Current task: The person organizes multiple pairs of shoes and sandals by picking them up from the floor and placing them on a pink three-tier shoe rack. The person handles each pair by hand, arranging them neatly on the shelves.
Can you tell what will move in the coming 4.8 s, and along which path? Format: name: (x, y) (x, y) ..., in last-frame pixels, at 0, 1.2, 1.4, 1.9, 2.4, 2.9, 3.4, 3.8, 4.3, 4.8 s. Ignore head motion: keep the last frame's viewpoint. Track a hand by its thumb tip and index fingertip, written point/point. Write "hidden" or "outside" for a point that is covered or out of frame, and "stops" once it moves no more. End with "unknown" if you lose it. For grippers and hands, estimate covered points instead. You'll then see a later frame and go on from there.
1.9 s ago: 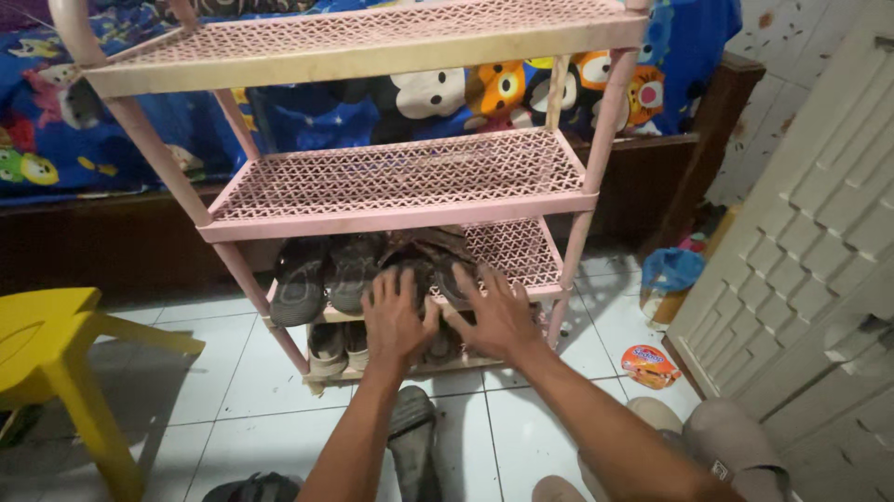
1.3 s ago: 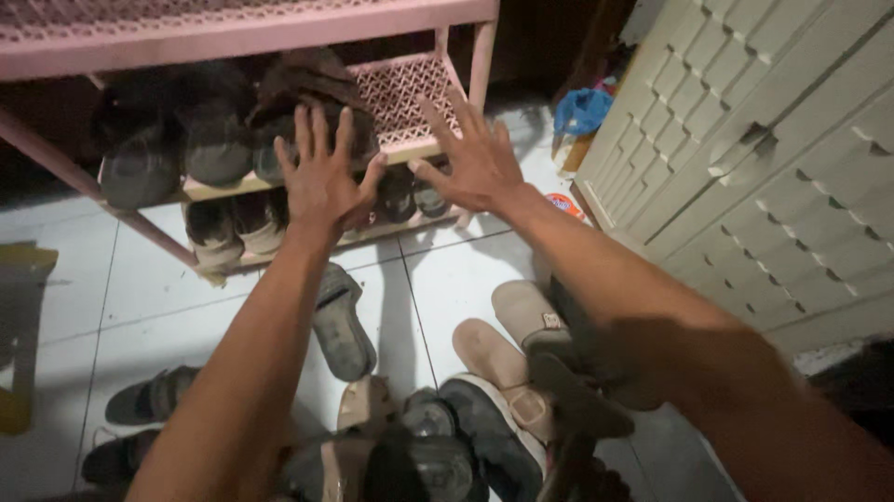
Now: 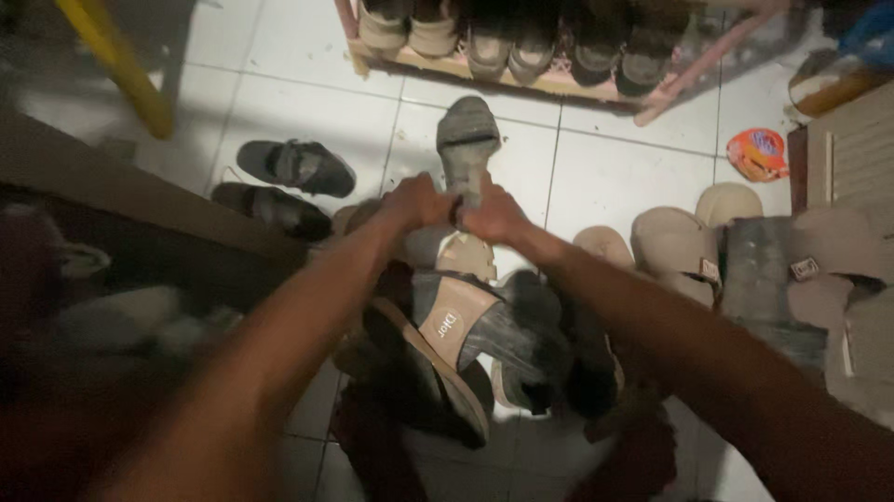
grey ribbed slide sandal: (468, 156) (495, 150) (524, 151) (681, 210) (769, 232) (752, 227) (737, 104) (680, 83) outside outside
grey ribbed slide sandal: (765, 300) (765, 300) (765, 300) (814, 329) (780, 336) (765, 337) (785, 249) (782, 154) (835, 38) outside
left hand: (458, 195)/(425, 186) (507, 200)/(462, 155) (529, 202)/(487, 147) (669, 271)/(646, 201) (756, 299)/(735, 231) (748, 295)/(717, 226) (748, 185)/(692, 128) (704, 150)/(638, 88) (746, 85)/(661, 22) outside
right hand: (452, 209)/(479, 166) (634, 231)/(625, 176) (725, 225)/(725, 168) (818, 327)/(786, 279) (799, 313)/(756, 294) (795, 321)/(751, 294) (849, 300)/outside (833, 228)/outside (830, 126)/outside outside

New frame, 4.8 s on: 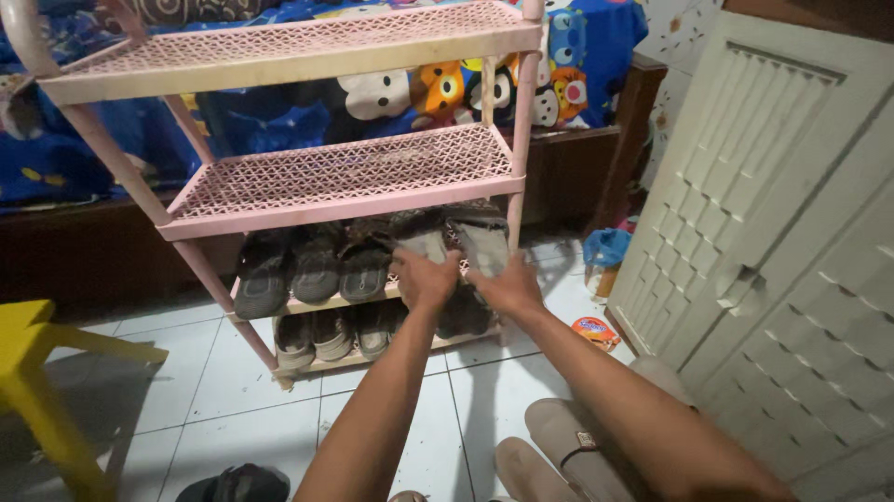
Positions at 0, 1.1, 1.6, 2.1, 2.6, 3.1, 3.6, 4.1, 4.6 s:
grey ribbed slide sandal: (422, 240) (425, 239) (442, 243) stops
left hand: (458, 254)/(394, 251) (442, 249)/(411, 249) (450, 271)/(425, 242) (437, 269)/(430, 244) (449, 300)/(439, 268) (437, 389)/(417, 353) (366, 420)/(351, 398) outside outside
right hand: (468, 274)/(515, 254) (455, 259)/(481, 237) (469, 252)/(487, 238) (481, 251)/(514, 234) (472, 283)/(498, 250) (458, 402)/(469, 344) (401, 415)/(405, 358) outside/(390, 461) outside

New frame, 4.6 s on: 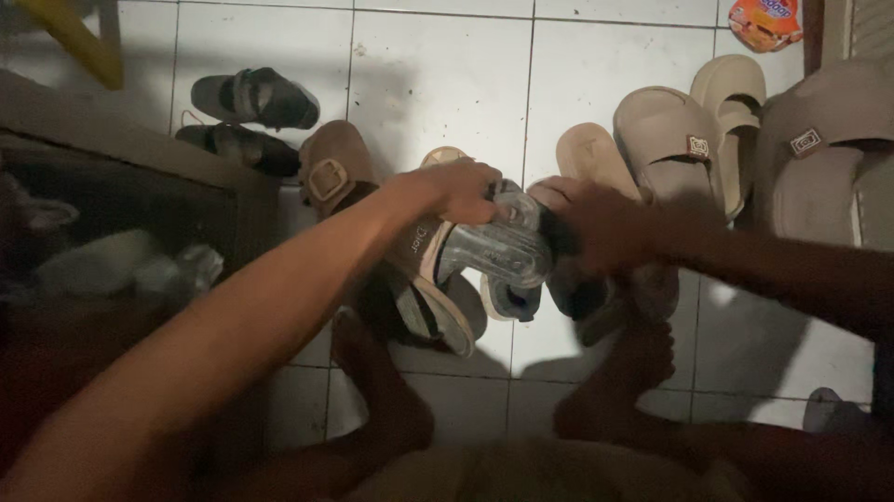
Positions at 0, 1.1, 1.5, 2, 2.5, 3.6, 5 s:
dark sneaker with white sole: (570, 258) (633, 74) outside hidden hidden hidden hidden
black slide with tan Dior strap: (468, 248) (490, 243) hidden hidden hidden hidden (545, 259)
left hand: (502, 221)/(496, 204) (556, 42)/(523, 62) outside unknown
right hand: (554, 268)/(527, 204) (673, 79)/(678, 4) unknown

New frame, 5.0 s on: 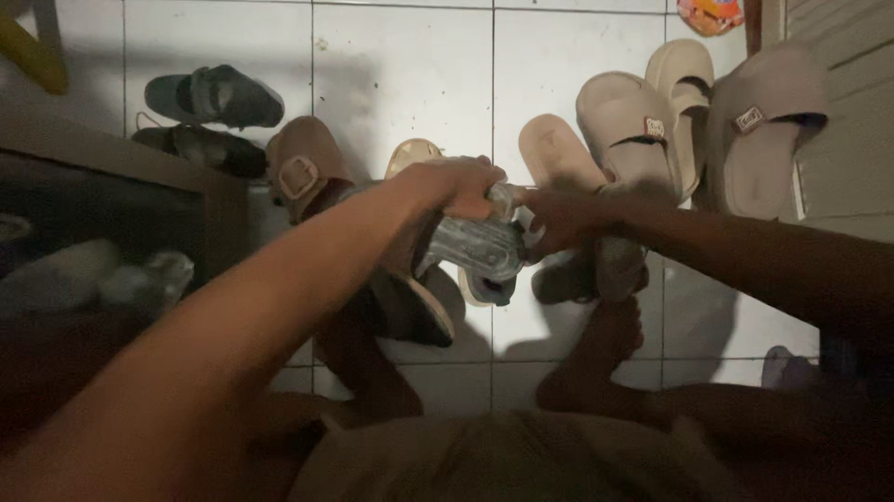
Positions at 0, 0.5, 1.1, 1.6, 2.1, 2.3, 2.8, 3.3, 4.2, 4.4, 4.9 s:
dark sneaker with white sole: (492, 251) (496, 252) (517, 124) outside outside hidden hidden hidden hidden hidden hidden
black slide with tan Dior strap: (461, 240) (458, 248) (443, 232) stops
left hand: (498, 213)/(500, 194) (497, 224)/(498, 205) (496, 208)/(479, 199) outside outside unknown
right hand: (531, 262)/(512, 217) (512, 259)/(506, 248) (544, 130)/(551, 109) outside outside unknown

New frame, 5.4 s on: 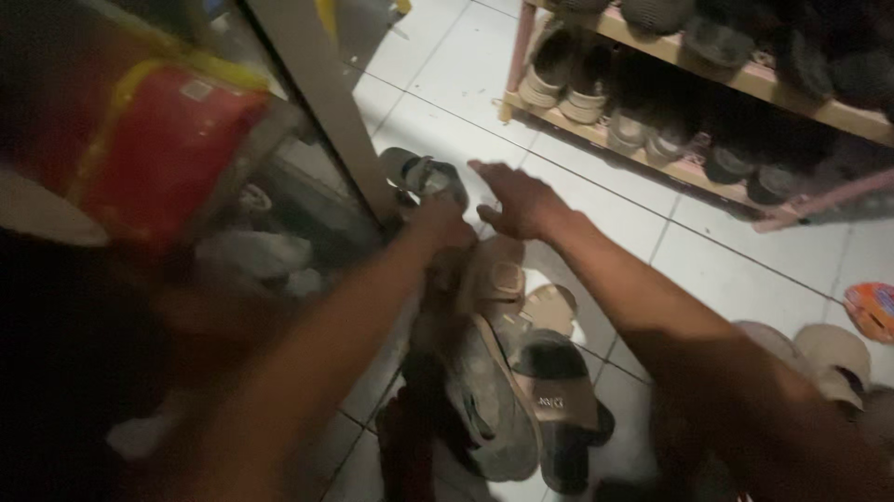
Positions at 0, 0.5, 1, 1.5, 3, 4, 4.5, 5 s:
small black strap shoe: (425, 176) (410, 164) (464, 157) (664, 181) (722, 266) hidden hidden outside
small black strap shoe: (412, 212) (399, 199) (398, 176) (646, 142) (763, 232) hidden hidden outside
left hand: (467, 230)/(453, 206) (458, 229)/(445, 206) (453, 226)/(438, 204) (551, 223)/(563, 197) (618, 279)/(621, 265) outside outside outside
right hand: (482, 210)/(474, 160) (440, 205)/(437, 185) (475, 203)/(485, 193) (613, 230)/(639, 220) (626, 289)/(641, 293) outside outside outside

